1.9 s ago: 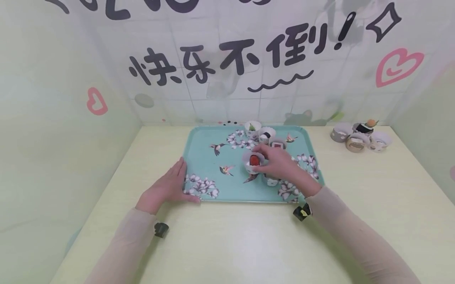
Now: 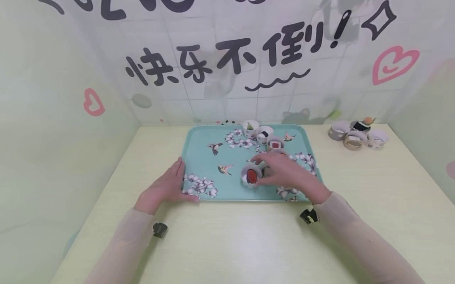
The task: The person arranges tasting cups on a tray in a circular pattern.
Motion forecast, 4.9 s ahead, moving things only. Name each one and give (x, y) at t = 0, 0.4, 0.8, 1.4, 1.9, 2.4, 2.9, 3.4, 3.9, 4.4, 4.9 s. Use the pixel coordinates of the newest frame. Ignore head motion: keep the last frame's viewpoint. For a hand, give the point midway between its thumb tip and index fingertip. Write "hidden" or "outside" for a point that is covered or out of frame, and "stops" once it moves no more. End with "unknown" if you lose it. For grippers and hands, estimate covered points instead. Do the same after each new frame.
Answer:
right hand: (247, 172) (258, 161) (276, 149) (305, 139) (331, 132) (348, 133) (353, 138) (351, 140) (350, 138) (349, 140) (346, 138)

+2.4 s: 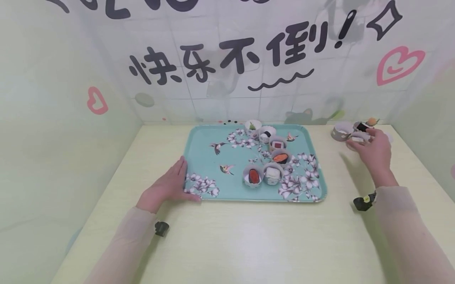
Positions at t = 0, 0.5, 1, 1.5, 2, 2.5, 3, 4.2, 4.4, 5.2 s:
brown paper cup with white sushi: (359, 140) (358, 141) (358, 141) (358, 141) (356, 144) (355, 142) (343, 137) (288, 136) (280, 139) (244, 154)
right hand: (352, 134) (356, 139) (354, 141) (353, 139) (353, 141) (350, 139) (338, 134) (282, 134) (273, 135) (236, 152)

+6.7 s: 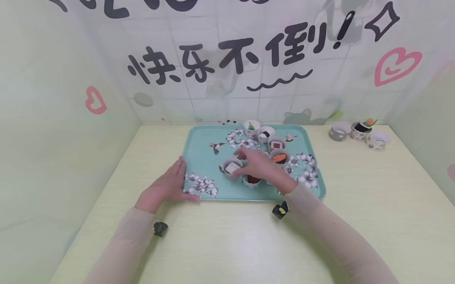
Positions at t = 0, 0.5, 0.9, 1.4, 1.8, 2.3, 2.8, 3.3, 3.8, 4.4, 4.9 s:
white patterned paper cup with sushi roll: (378, 140) (378, 140) (378, 140) (378, 140) (378, 140) (378, 140) (378, 140) (379, 139) (379, 139) (374, 143) (365, 151)
right hand: (227, 163) (236, 155) (255, 145) (280, 140) (297, 138) (327, 134) (361, 131) (375, 134) (376, 136) (369, 142) (359, 149)

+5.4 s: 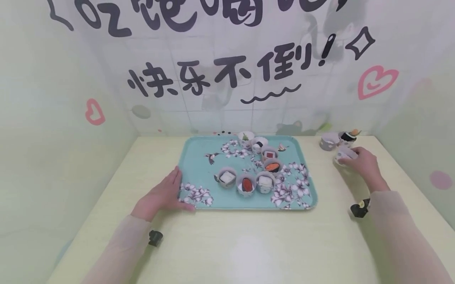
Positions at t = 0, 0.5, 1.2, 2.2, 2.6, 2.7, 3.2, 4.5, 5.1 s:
white patterned paper cup with sushi roll: (345, 156) (327, 147) (282, 143) (229, 152) (225, 155) (224, 156) (222, 160) stops
right hand: (340, 154) (320, 146) (274, 142) (222, 152) (218, 154) (218, 155) (215, 159) (246, 143) (279, 135)

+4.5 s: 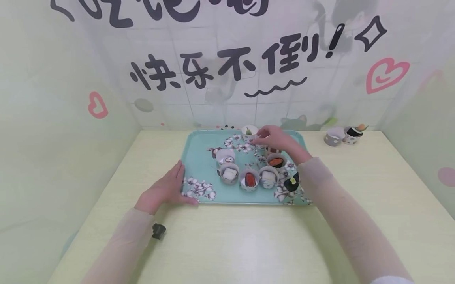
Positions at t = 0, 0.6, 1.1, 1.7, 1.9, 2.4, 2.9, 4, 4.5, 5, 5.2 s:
gray paper cup with white lining: (334, 136) (334, 136) (334, 137) (334, 137) (334, 136) (332, 136) (325, 131) (278, 125) (248, 129) (232, 140) (228, 144)
right hand: (249, 138) (283, 131) (318, 126) (330, 135) (328, 136) (328, 135) (319, 131) (271, 123) (242, 129) (227, 140) (223, 144)

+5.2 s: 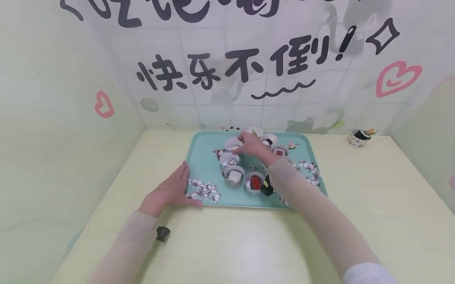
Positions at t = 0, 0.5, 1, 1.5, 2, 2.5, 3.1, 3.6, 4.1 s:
patterned paper cup with seaweed hand roll: (360, 138) (360, 138) (360, 138) (360, 138) (360, 138) (362, 138) (362, 137) (358, 137) (347, 133)
right hand: (229, 146) (227, 148) (247, 138) (283, 130) (327, 127) (356, 133) (356, 139) (353, 137) (341, 132)

